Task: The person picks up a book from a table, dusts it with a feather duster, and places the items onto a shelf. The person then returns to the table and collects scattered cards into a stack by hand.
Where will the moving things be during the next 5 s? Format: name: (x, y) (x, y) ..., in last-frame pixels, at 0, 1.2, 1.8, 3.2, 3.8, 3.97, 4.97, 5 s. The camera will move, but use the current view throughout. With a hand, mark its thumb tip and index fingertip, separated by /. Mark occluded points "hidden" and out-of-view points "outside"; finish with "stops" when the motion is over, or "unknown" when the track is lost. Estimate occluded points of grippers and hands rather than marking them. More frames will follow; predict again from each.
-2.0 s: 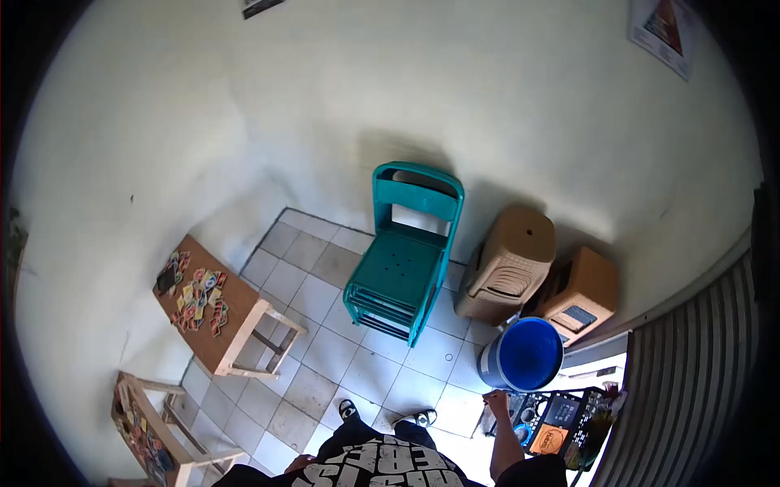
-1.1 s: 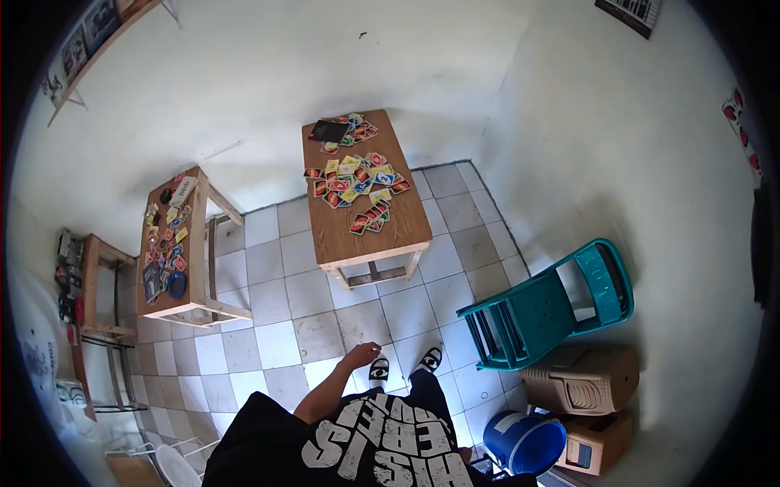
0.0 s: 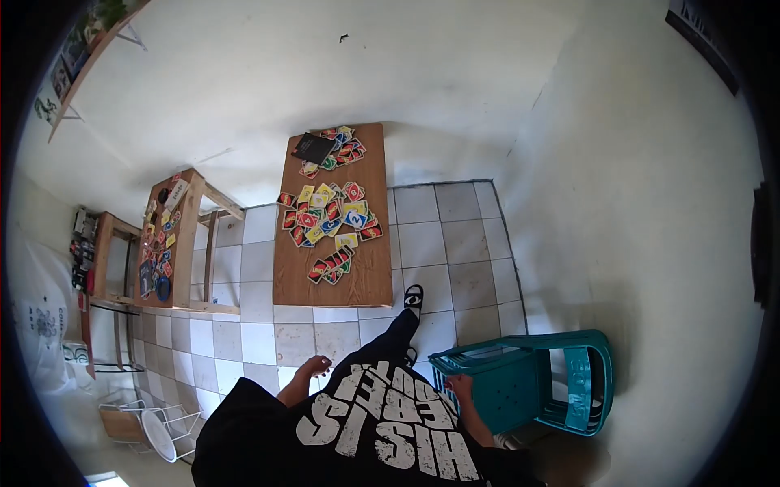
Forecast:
black paperback book: (313, 149) (313, 149) (313, 149) (322, 156) (378, 192) (376, 203) (454, 319) (452, 326)
left hand: (332, 362)/(332, 364) (379, 250)/(380, 259) (356, 183)/(357, 187) (331, 154)/(329, 160) (385, 207)/(379, 205) (387, 219)/(372, 208) (482, 333)/(455, 330) (481, 340)/(455, 337)
right hand: (447, 375)/(448, 379) (489, 200)/(485, 202) (370, 137)/(364, 133) (328, 134)/(327, 142) (363, 169)/(374, 179) (365, 185)/(376, 196) (438, 322)/(454, 323) (436, 329)/(452, 329)

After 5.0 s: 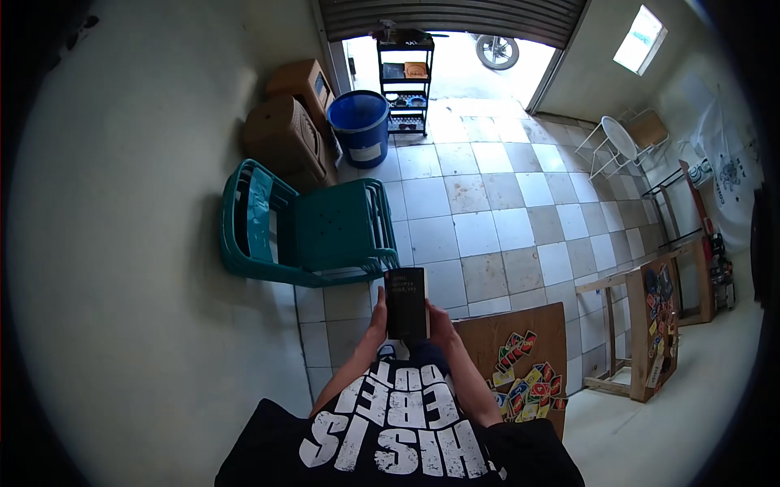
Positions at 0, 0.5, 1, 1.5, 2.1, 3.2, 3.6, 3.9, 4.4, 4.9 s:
black paperback book: (407, 303) (442, 249) (459, 203) (462, 148) (474, 83) (461, 35) (461, 36) (467, 34) (485, 32) (466, 25)
multicolored feather duster: (401, 37) (401, 37) (401, 37) (401, 37) (401, 37) (408, 37) (406, 40) (410, 33) (431, 26) (447, 36)
left hand: (381, 287)/(405, 291) (436, 232)/(429, 237) (460, 196)/(444, 192) (464, 142)/(446, 141) (468, 84)/(460, 87) (431, 34)/(433, 37) (431, 35)/(430, 37) (433, 27)/(434, 30) (455, 30)/(455, 35) (466, 41)/(463, 44)
right hand: (428, 300)/(411, 300) (468, 246)/(452, 241) (484, 197)/(467, 196) (473, 138)/(468, 144) (494, 70)/(481, 73) (466, 27)/(459, 29) (466, 28)/(459, 29) (473, 26)/(466, 27) (492, 26)/(484, 25) (470, 19)/(460, 19)

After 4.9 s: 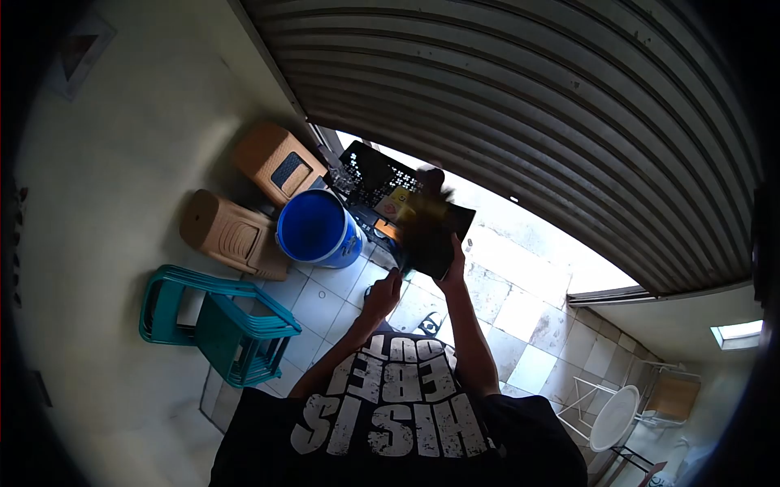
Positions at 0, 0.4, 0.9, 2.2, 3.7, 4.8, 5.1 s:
black paperback book: (441, 241) (441, 221) (425, 218) (406, 243) (412, 220) (405, 224) (416, 227)
multicolored feather duster: (420, 222) (437, 215) (411, 202) (419, 184) (417, 211) (436, 222) (410, 212)
left hand: (405, 281)/(402, 280) (398, 267)/(396, 264) (384, 255)/(383, 254) (390, 242)/(389, 253) (384, 261)/(385, 265) (386, 258)/(379, 277) (377, 252)/(372, 268)
right hand: (458, 232)/(436, 222) (457, 219)/(437, 208) (437, 216)/(421, 205) (414, 222)/(416, 215) (444, 209)/(418, 192) (443, 217)/(420, 201) (449, 219)/(426, 204)

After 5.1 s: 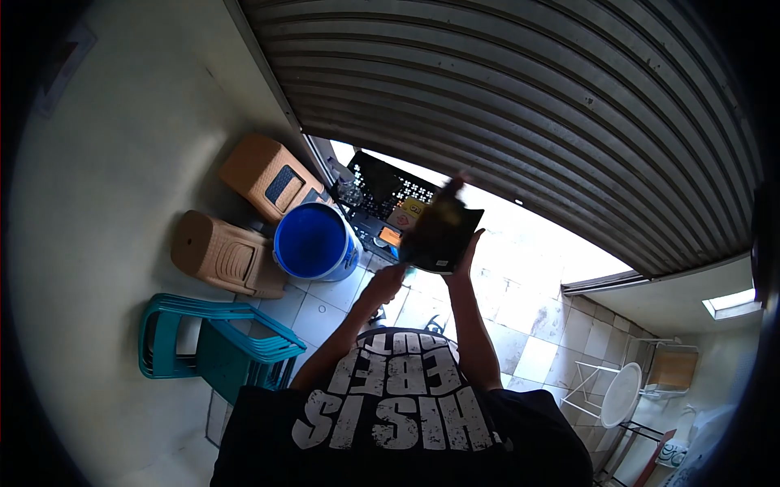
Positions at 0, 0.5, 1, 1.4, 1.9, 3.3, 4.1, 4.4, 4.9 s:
black paperback book: (444, 239) (444, 258) (443, 252) (436, 247) (456, 213) (473, 234) (481, 262) (468, 254) (425, 266)
multicolored feather duster: (434, 224) (459, 234) (443, 259) (430, 245) (415, 202) (380, 209) (381, 187) stops
left hand: (408, 267)/(404, 283) (396, 270)/(391, 274) (384, 265)/(376, 273) (384, 259)/(373, 274) (390, 250)/(384, 268) (408, 241)/(413, 248) (422, 192)/(423, 196) (416, 193)/(419, 196) (406, 247)/(408, 249)
right hand: (477, 229)/(451, 215) (457, 234)/(438, 230) (444, 238)/(440, 249) (465, 231)/(461, 232) (468, 229)/(473, 223) (492, 244)/(490, 237) (498, 278)/(495, 276) (490, 267)/(488, 266) (453, 252)/(443, 253)

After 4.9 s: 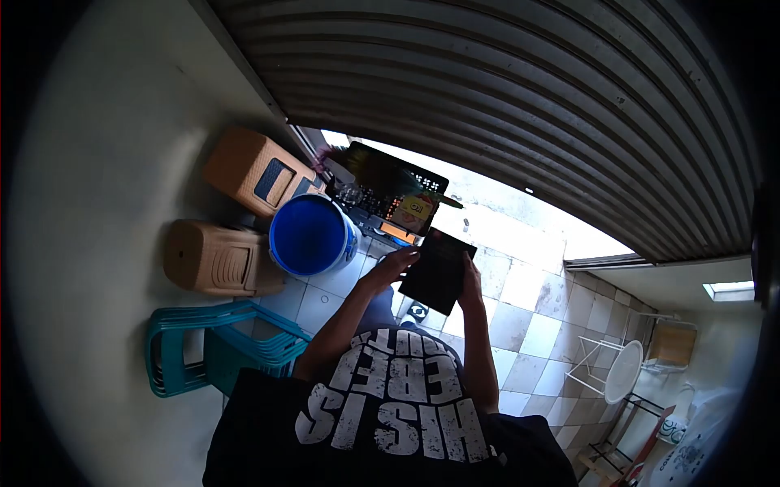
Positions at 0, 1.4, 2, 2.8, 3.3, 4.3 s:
black paperback book: (438, 270) (356, 261) (364, 248) hidden hidden hidden
left hand: (417, 254)/(418, 252) (343, 254)/(344, 246) (351, 247)/(347, 235) (360, 206)/(364, 202) (350, 207)/(359, 203) (306, 289)/(308, 283)
right hand: (466, 253)/(454, 252) (383, 260)/(392, 255) (379, 260)/(379, 257) (373, 232)/(380, 220) (370, 230)/(377, 220) (387, 375)/(387, 374)

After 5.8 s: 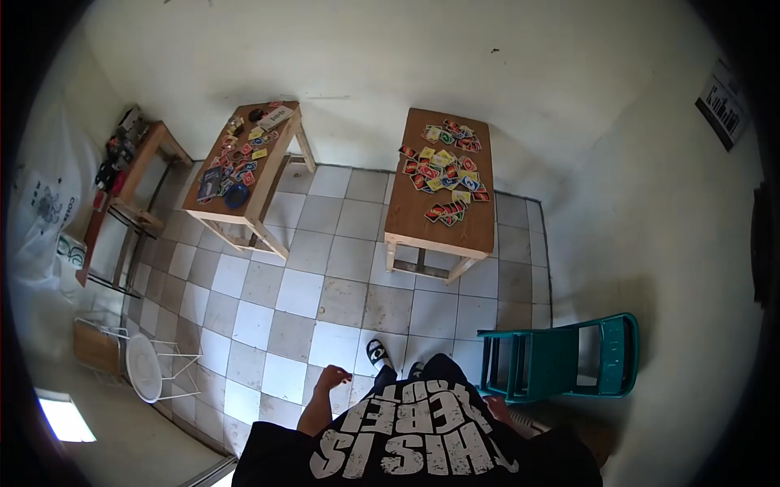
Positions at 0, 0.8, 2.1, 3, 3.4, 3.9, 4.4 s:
left hand: (351, 374)/(348, 376) (347, 365)/(345, 367) (426, 250)/(422, 254) (494, 244)/(491, 247) (492, 242)/(488, 246) (476, 225)/(472, 228) (457, 203)/(449, 206)
right hand: (483, 398)/(481, 399) (455, 304)/(452, 304) (509, 314)/(504, 316) (560, 307)/(556, 309) (564, 282)/(560, 285) (554, 231)/(549, 235) (535, 189)/(536, 193)

